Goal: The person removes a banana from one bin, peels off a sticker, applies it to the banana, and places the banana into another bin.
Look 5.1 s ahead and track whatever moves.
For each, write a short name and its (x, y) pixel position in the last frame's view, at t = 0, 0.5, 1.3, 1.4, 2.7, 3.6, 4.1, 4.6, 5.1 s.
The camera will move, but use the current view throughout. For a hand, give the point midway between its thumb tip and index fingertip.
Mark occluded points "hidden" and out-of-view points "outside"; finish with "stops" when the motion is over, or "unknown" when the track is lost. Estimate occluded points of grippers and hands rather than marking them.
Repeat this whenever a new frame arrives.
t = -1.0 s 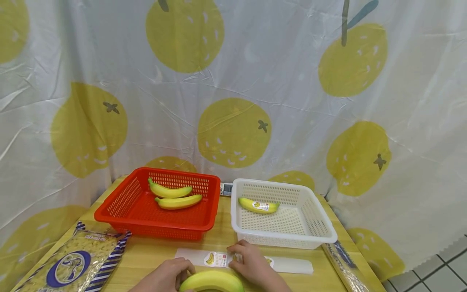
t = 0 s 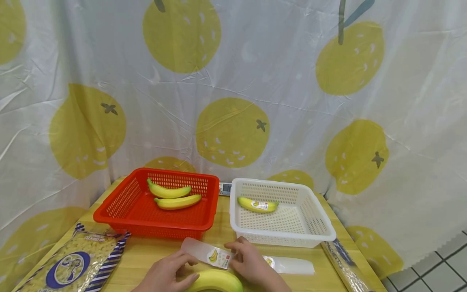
white sticker backing strip: (245, 262) (239, 260) (232, 257) (232, 257) (229, 257) (229, 253) stops
left hand: (194, 272) (216, 255) (210, 252) (209, 251) (214, 263) stops

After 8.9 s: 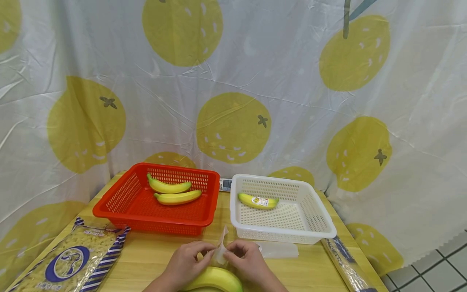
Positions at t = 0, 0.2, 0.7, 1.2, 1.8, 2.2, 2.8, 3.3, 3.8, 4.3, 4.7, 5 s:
white sticker backing strip: (229, 251) (229, 251) (229, 252) (229, 252) (230, 252) (233, 252) (237, 251) (238, 251) (247, 248) stops
white sticker with banana picture: (217, 254) (217, 254) (216, 254) (215, 253) (214, 251) (213, 249) (213, 244) (220, 252) (220, 260) (217, 269) (215, 279) (214, 278)
left hand: (210, 253) (210, 252) (208, 252) (208, 251) (205, 249) (203, 247) (202, 245) (208, 256) (209, 260) (208, 265) (204, 275) (204, 274)
right hand: (219, 255) (218, 254) (219, 253) (219, 253) (219, 252) (221, 252) (227, 247) (225, 244) (219, 257) (217, 266) (215, 276) (215, 277)

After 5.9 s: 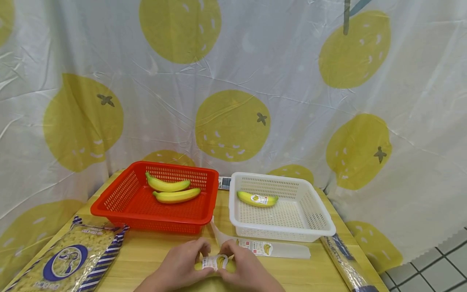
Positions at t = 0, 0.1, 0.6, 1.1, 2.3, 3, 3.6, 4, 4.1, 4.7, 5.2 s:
yellow banana with green tips: (215, 264) (214, 262) (214, 264) (213, 264) (217, 265) (243, 275) (244, 269) (267, 206) (264, 205) (259, 214) (258, 210)
white sticker with banana picture: (214, 263) (214, 262) (214, 263) (213, 263) (218, 264) (242, 275) (245, 268) (269, 204) (265, 202) (260, 210) (260, 208)
left hand: (207, 265) (206, 266) (207, 267) (208, 265) (205, 266) (233, 223) stops
right hand: (213, 266) (214, 266) (212, 266) (210, 264) (223, 267) (253, 275) (259, 269) (278, 214) (275, 209) (270, 215) (270, 217)

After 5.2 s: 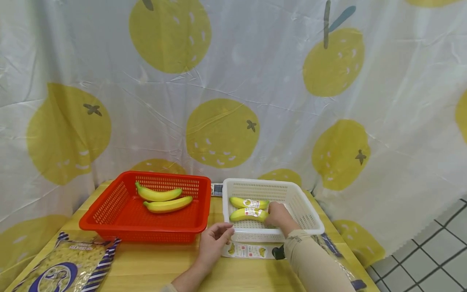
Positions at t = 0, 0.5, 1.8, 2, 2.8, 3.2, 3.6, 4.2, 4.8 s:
yellow banana with green tips: (169, 206) (169, 206) (169, 206) (169, 206) (173, 208) (172, 210) (172, 209) (178, 197) (217, 258)
left hand: (229, 229) (228, 229) (151, 176) (151, 186) (153, 211) (154, 215) (155, 214) (161, 204) (185, 259)
right hand: (263, 221) (263, 220) (192, 232) (193, 231) (196, 230) (196, 232) (196, 231) (196, 230) (229, 232)

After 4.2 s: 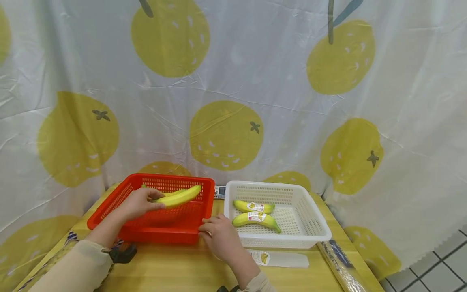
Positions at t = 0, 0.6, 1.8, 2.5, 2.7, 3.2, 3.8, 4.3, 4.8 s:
yellow banana with green tips: (177, 198) (209, 261) (207, 291) stops
white sticker backing strip: (251, 257) (246, 259) (245, 258) (241, 263) (240, 263) (228, 264) (220, 266) (212, 266) (213, 266)
left hand: (160, 205) (177, 261) outside (201, 270) (196, 271) (184, 259) (197, 269) (201, 273) (200, 272)
right hand: (193, 232) (225, 235) (220, 264) (199, 277) (201, 270) (220, 260) (213, 265) (204, 270) (204, 271)

